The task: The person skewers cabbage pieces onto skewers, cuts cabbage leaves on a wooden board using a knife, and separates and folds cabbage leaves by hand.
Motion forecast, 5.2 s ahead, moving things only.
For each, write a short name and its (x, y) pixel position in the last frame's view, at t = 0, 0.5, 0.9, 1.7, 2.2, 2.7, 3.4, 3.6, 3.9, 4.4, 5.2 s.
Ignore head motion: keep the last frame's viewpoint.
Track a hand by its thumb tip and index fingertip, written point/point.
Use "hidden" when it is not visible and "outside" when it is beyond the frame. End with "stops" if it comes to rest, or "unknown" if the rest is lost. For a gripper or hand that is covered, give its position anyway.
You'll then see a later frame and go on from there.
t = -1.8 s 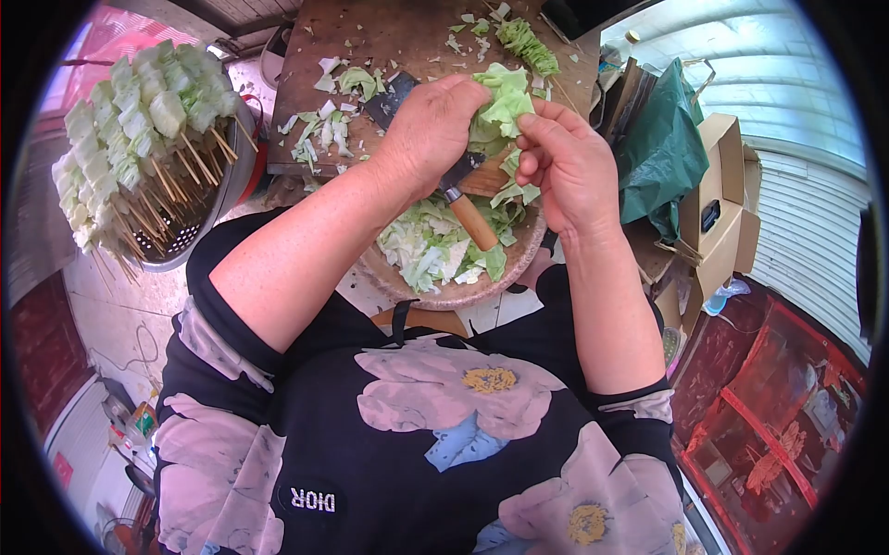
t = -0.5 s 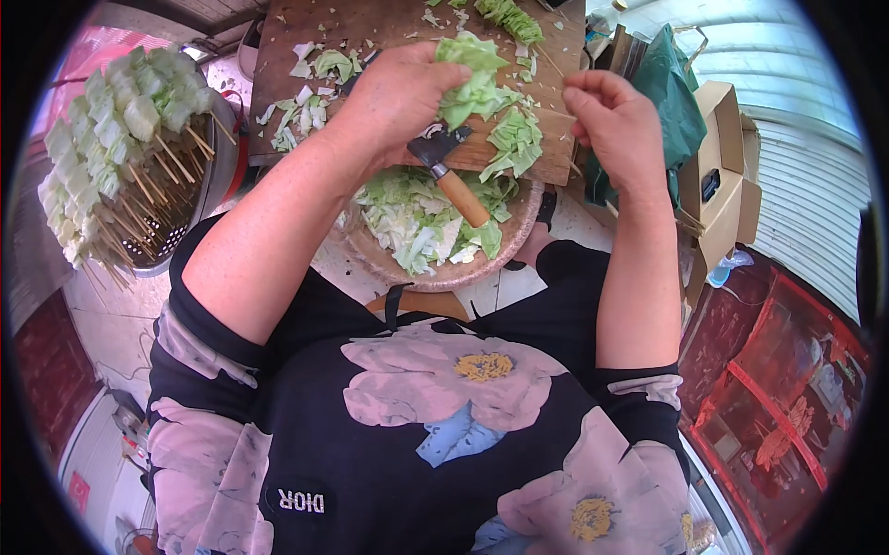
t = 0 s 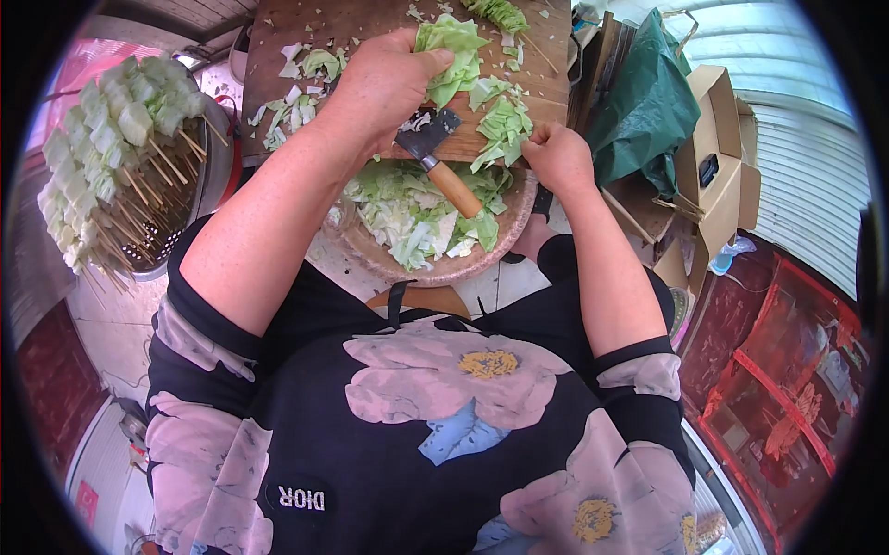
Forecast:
cleaver with wooden handle: (424, 139) (424, 139) (424, 139) (424, 139) (424, 139) (424, 139) (424, 139) (424, 139) (424, 139) (424, 139) (494, 148)
stack of cabbage leaves: (451, 58) (477, 116) (477, 119) (442, 57) (443, 66) (476, 86) (453, 60) (429, 29) (411, 23) (376, 17) (418, 87)
bunch of loose cabbage scraps: (503, 130) (503, 130) (503, 130) (503, 130) (503, 130) (503, 130) (503, 130) (503, 130) (468, 101) hidden hidden
left hand: (443, 59)/(448, 57) (480, 112)/(478, 112) (479, 112)/(487, 112) (426, 59)/(439, 56) (435, 69)/(444, 68) (473, 90)/(479, 88) (455, 57)/(457, 60) (434, 25)/(439, 30) (415, 19)/(419, 24) (371, 5)/(384, 8) (418, 74)/(414, 66)
right hand: (530, 146)/(538, 147) (494, 149)/(500, 145) (498, 124)/(503, 116) (508, 137)/(498, 109) (530, 91)/(524, 92) (500, 93)/(495, 106) (537, 79)/(529, 76) (524, 94)/(524, 89) (495, 111)/(492, 86) (478, 173)/(484, 152) (487, 216)/(493, 183)

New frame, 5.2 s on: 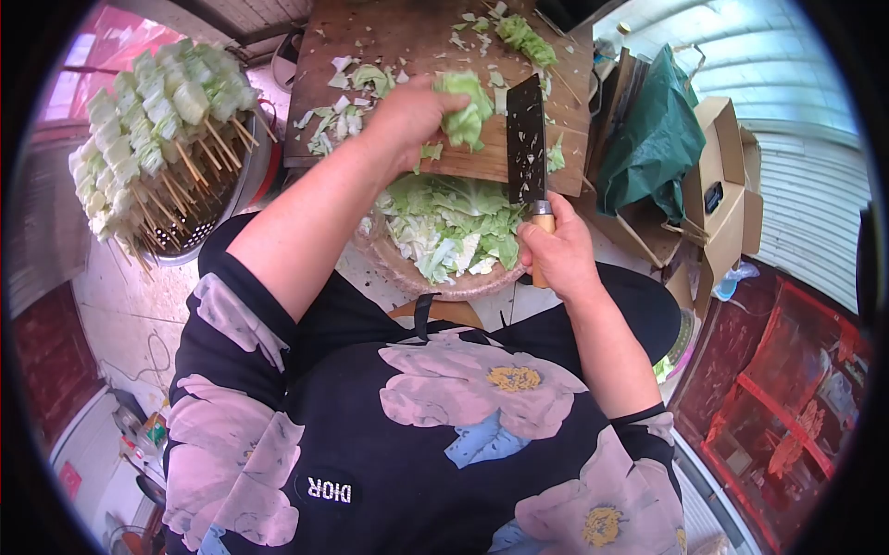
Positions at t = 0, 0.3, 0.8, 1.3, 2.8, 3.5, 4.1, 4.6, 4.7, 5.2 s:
cleaver with wooden handle: (529, 166) (545, 157) (549, 151) (514, 151) (492, 136) (508, 166) (501, 147) (518, 160) (515, 158) (511, 153)
stack of cabbage leaves: (464, 108) (490, 143) (425, 85) (469, 141) (462, 140) (482, 133) stops
left hand: (466, 97)/(460, 90) (496, 143)/(483, 125) (428, 76)/(417, 69) (471, 137)/(452, 119) (455, 133)/(444, 119) (466, 129)/(468, 121) (469, 125)/(471, 122) (455, 143)/(467, 138) stops
right hand: (520, 228)/(524, 199) (526, 226)/(537, 198) (527, 224)/(538, 193) (506, 235)/(518, 197) (477, 206)/(494, 174) (502, 241)/(518, 203) (491, 223)/(505, 194) (507, 233)/(520, 198) (510, 234)/(521, 199) (542, 224)/(536, 193)

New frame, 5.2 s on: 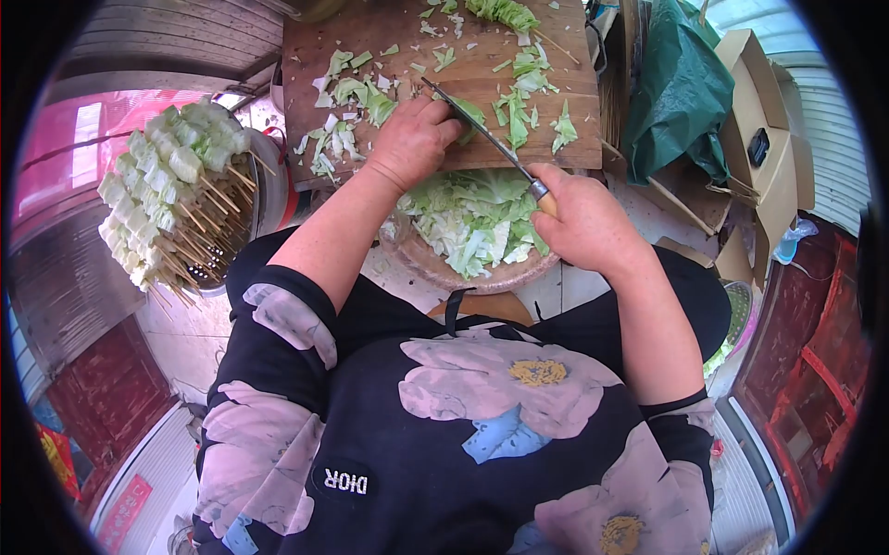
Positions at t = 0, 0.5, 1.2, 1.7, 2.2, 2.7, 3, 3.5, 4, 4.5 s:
cleaver with wooden handle: (492, 140) (484, 124) (495, 134) (494, 142) (498, 128) (499, 134) (509, 127) (502, 133) (503, 133) (502, 121)
stack of cabbage leaves: (467, 118) (466, 119) (467, 104) stops
left hand: (443, 137)/(459, 132) (457, 144)/(459, 129) (435, 135)/(449, 127) (450, 135)/(449, 125) (451, 125)/(441, 122) (454, 123)/(448, 117) (454, 107)/(447, 107) (465, 96)/(449, 102) (460, 96)/(445, 103) (458, 116)/(447, 117)
right hand: (545, 212)/(537, 176) (513, 199)/(509, 161) (523, 218)/(526, 170) (523, 224)/(521, 182) (527, 219)/(530, 173) (540, 216)/(538, 173) (538, 212)/(542, 170) (533, 218)/(536, 175) (547, 211)/(544, 172) (535, 197)/(532, 165)

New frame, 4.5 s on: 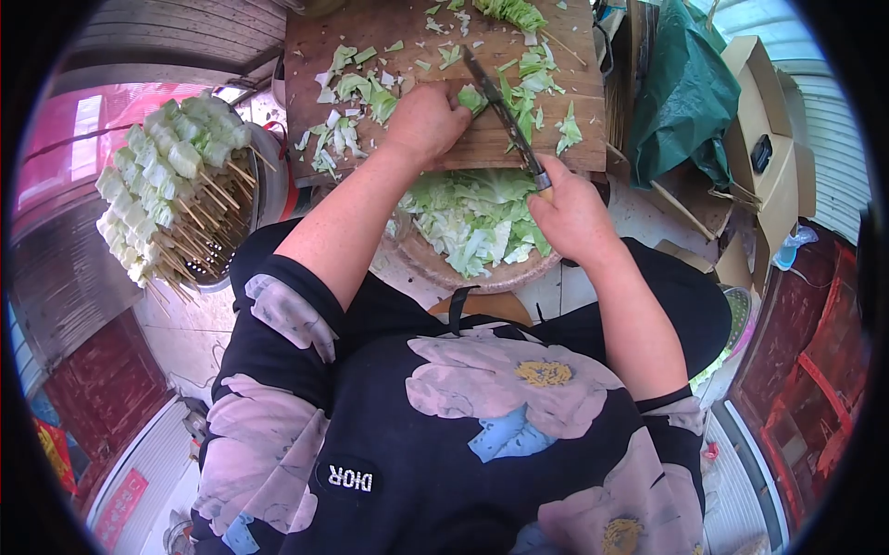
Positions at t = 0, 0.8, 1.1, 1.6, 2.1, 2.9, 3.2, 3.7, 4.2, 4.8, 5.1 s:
cleaver with wooden handle: (507, 121) (496, 150) (489, 145) (499, 153) (505, 154) (514, 146) (559, 120) (560, 116) (561, 113) (598, 124) (540, 182)
stack of cabbage leaves: (472, 100) (468, 107) (469, 107) (469, 103) (469, 102) (476, 99) (475, 102) (473, 102) (477, 105) (486, 117) (397, 42)
left hand: (463, 115)/(451, 115) (457, 112)/(445, 113) (458, 118)/(445, 117) (455, 116)/(442, 115) (465, 128)/(450, 115) (438, 98)/(432, 94) (473, 95)/(471, 92) (475, 100)/(472, 96) (483, 116)/(460, 109) (491, 129)/(468, 108) (392, 43)/(385, 23)
right hand: (539, 198)/(536, 166) (552, 222)/(541, 185) (556, 217)/(544, 187) (545, 211)/(539, 190) (544, 214)/(541, 193) (548, 224)/(542, 195) (552, 208)/(558, 169) unknown

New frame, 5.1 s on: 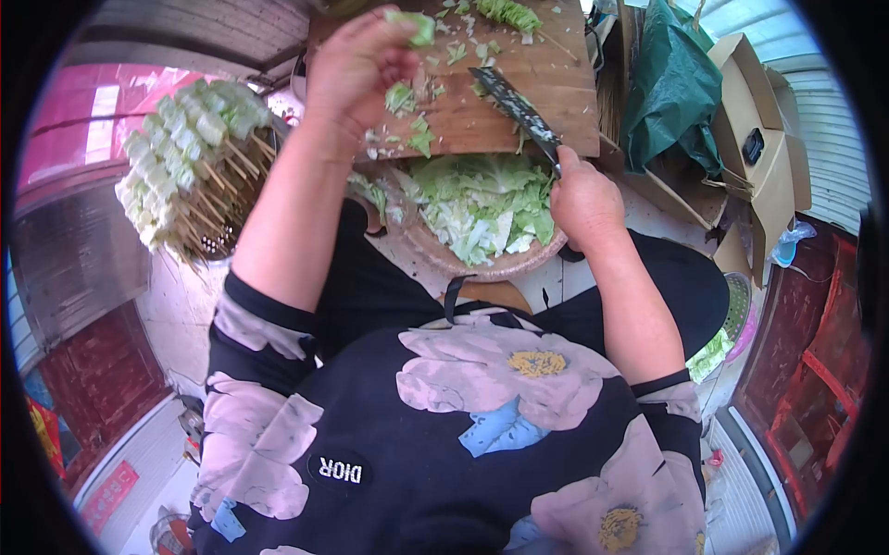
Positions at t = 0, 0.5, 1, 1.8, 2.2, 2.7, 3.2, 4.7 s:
cleaver with wooden handle: (528, 119) (492, 104) stops
stack of cabbage leaves: (413, 28) (400, 44) (370, 22) (339, 39) (338, 31) (336, 29) (349, 16) (377, 40)
skewer of green cabbage pieces: (508, 14) (508, 14) (508, 14) (435, 80) (430, 76) (430, 78) (436, 79) (419, 76)
left hand: (409, 26)/(403, 13) (367, 43)/(375, 28) (368, 23)/(373, 12) (335, 38)/(341, 33) (337, 28)/(341, 25) (337, 28)/(336, 20) (357, 25)/(345, 4) (331, 18)/(384, 17)
right hand: (567, 182)/(568, 164) (521, 171)/(527, 137) (537, 59)/(547, 44) (484, 129)/(486, 115) (482, 121)/(482, 107) (475, 126)/(480, 112) (483, 136)/(485, 126) (463, 138)/(465, 131)

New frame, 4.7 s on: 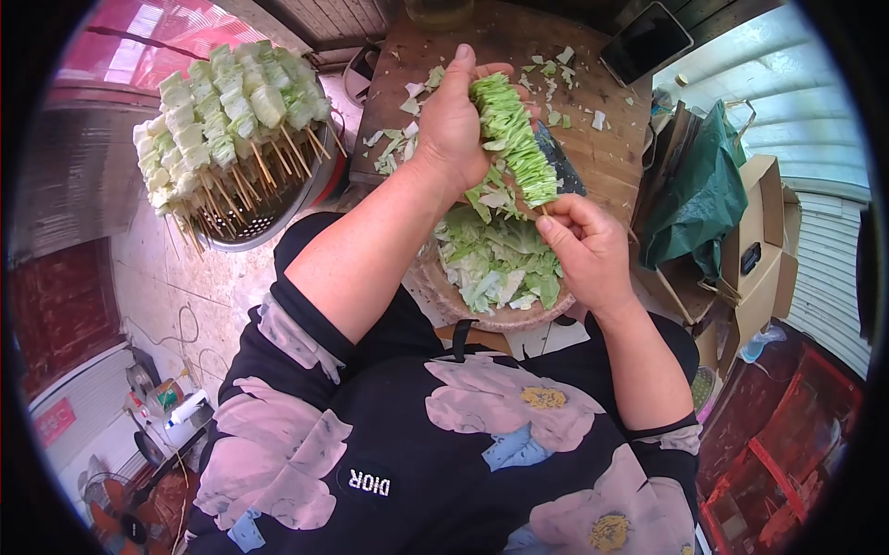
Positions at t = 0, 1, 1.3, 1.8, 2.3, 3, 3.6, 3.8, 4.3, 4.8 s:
skewer of green cabbage pieces: (517, 144) (615, 143) stops
large green cabbage leaf: hidden hidden hidden (517, 231) (516, 244) (515, 308) (452, 251) (449, 257) (467, 247) (466, 232)
left hand: (460, 49)/(506, 71) (459, 54)/(453, 65) (468, 70)/(455, 61) (468, 115)/(444, 90) (445, 161)/(426, 110) (484, 302)/(507, 276) (424, 232)/(440, 211) (422, 229)/(440, 211) (437, 224)/(455, 212) (436, 207)/(454, 190)
right hand: (542, 224)/(544, 216) (625, 196)/(629, 188) (579, 258)/(580, 241) (524, 249)/(549, 228) (528, 256)/(538, 252) (530, 296)/(527, 304) (559, 270)/(557, 267) (549, 269)/(562, 257) (521, 271)/(533, 257) (495, 282)/(504, 260)

